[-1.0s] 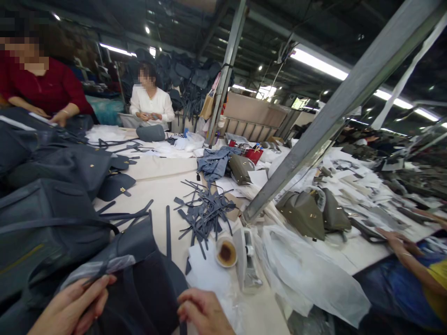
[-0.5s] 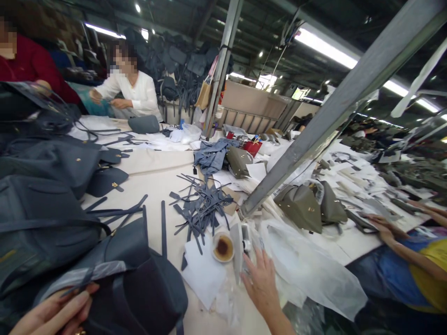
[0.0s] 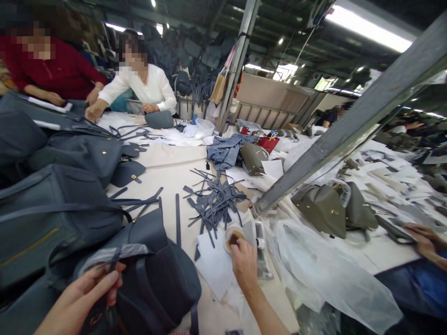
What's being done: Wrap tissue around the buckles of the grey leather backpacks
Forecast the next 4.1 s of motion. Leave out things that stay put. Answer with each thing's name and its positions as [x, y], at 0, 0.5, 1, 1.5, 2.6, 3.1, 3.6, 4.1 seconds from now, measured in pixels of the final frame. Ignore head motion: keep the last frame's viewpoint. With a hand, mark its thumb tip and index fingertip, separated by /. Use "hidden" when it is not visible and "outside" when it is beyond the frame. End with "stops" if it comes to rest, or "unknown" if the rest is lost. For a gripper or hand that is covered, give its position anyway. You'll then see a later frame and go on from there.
grey leather backpack: [147, 277] [147, 286] [144, 289] [134, 286] stops
white tissue sheet: [215, 263] [213, 260] [211, 263] [214, 267] [216, 261] [216, 266] [162, 317] hidden
left hand: [121, 271]/[121, 269] [111, 286]/[116, 281] [101, 309]/[104, 289] [205, 270]/[213, 263] [217, 249]/[215, 259] [208, 248]/[206, 251] [153, 292]/[158, 287] [103, 309]/[102, 308]
right hand: [233, 252]/[229, 252] [218, 274]/[212, 272] [219, 273]/[213, 269] [220, 270]/[217, 274] [224, 272]/[220, 274] [226, 272]/[224, 268] [222, 249]/[209, 251] unknown

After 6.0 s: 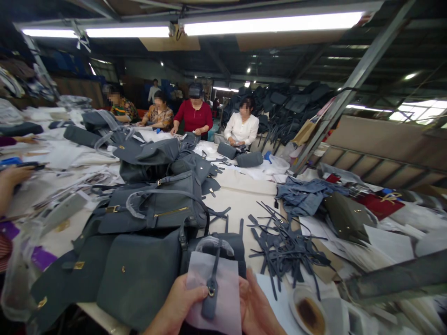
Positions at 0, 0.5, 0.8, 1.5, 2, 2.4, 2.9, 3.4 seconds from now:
white tissue sheet: [213, 293] [211, 287] [215, 296] [213, 303] [220, 305] [224, 299] [226, 286] [213, 302]
left hand: [210, 292]/[210, 285] [218, 294]/[215, 290] [220, 275]/[218, 272] [217, 261]/[217, 267] [227, 284]/[224, 291] [223, 268]/[218, 276] [225, 272]/[218, 281] [220, 272]/[216, 282]
right hand: [238, 270]/[217, 278] [220, 283]/[212, 294] [221, 280]/[217, 293] [221, 281]/[224, 295] [220, 288]/[221, 295] unknown

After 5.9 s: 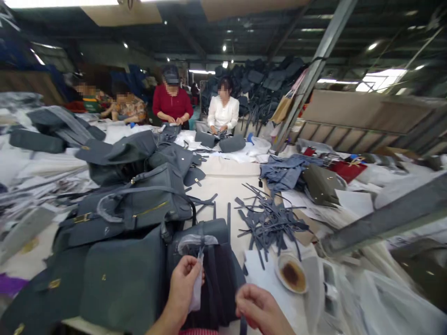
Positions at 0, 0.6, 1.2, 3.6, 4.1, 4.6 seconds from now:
grey leather backpack: [136, 205] [136, 205] [136, 205] [147, 205] [173, 199] [238, 201]
white tissue sheet: [196, 287] [193, 277] [187, 305] hidden hidden hidden
left hand: [206, 262]/[199, 268] [194, 278]/[196, 265] [193, 281]/[185, 285] [143, 181]/[142, 179] [180, 157]/[179, 160] [221, 131]/[214, 133]

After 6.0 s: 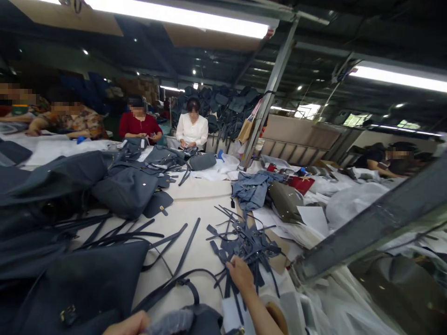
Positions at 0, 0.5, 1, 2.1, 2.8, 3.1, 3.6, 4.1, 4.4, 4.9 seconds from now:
grey leather backpack: hidden [188, 308] outside outside stops
grey leather tag with gold buckle: hidden [244, 275] outside outside outside outside outside outside outside outside
right hand: [225, 262]/[227, 264] [240, 267]/[239, 274] outside outside outside outside outside outside outside outside

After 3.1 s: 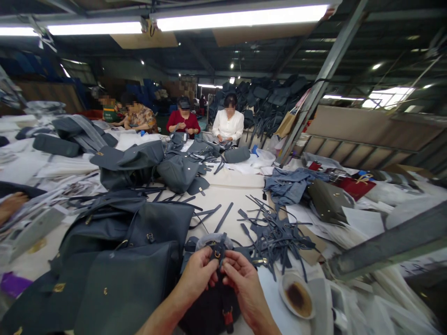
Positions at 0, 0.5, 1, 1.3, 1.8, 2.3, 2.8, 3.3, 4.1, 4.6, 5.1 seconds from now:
grey leather backpack: [215, 290] [215, 290] [215, 290] [215, 290] [215, 290] [215, 290] [239, 283] [238, 271] [239, 270] [228, 274] [201, 281]
white tissue sheet: hidden hidden hidden hidden hidden hidden [278, 310] [267, 301] [273, 304] [280, 307] [212, 282]
grey leather tag with gold buckle: [218, 254] [219, 257] [222, 255] [220, 255] [223, 272] [217, 296] [222, 296] [221, 248] [222, 257] [206, 258] [211, 264]
left hand: [219, 262]/[219, 265] [221, 267]/[219, 267] [225, 276]/[224, 272] [215, 265]/[209, 273] [215, 278]/[219, 277] [222, 263]/[217, 266] [230, 254]/[224, 268] [220, 232]/[220, 227] [222, 238]/[218, 237] [218, 236]/[211, 240] [222, 235]/[212, 241]
right hand: [224, 264]/[225, 255] [221, 267]/[223, 270] [223, 260]/[222, 268] [225, 261]/[223, 268] [221, 276]/[226, 284] [218, 316]/[219, 317] [235, 308]/[229, 311] [281, 330]/[276, 322] [276, 321]/[270, 323] [290, 306]/[298, 320] [222, 265]/[222, 252]

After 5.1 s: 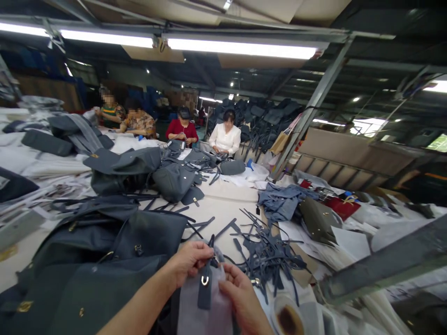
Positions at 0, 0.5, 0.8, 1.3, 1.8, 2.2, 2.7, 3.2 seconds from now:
white tissue sheet: [206, 305] [200, 302] [205, 304] [201, 312] [204, 313] [200, 317] [199, 320] [215, 319]
grey leather tag with gold buckle: [205, 284] [203, 290] [209, 303] [205, 311] [204, 313] hidden hidden hidden
left hand: [218, 252]/[207, 258] [214, 263]/[207, 269] [202, 273]/[190, 295] [207, 299]/[206, 290] [207, 304]/[205, 298] [217, 310]/[214, 307] [210, 292]/[203, 292] [201, 304]/[212, 294]
right hand: [217, 285]/[216, 271] [214, 275]/[213, 267] [213, 285]/[217, 262] [210, 293]/[217, 267] [217, 303]/[212, 296] [211, 292]/[208, 300] [208, 303]/[210, 301] [210, 301]/[216, 304]

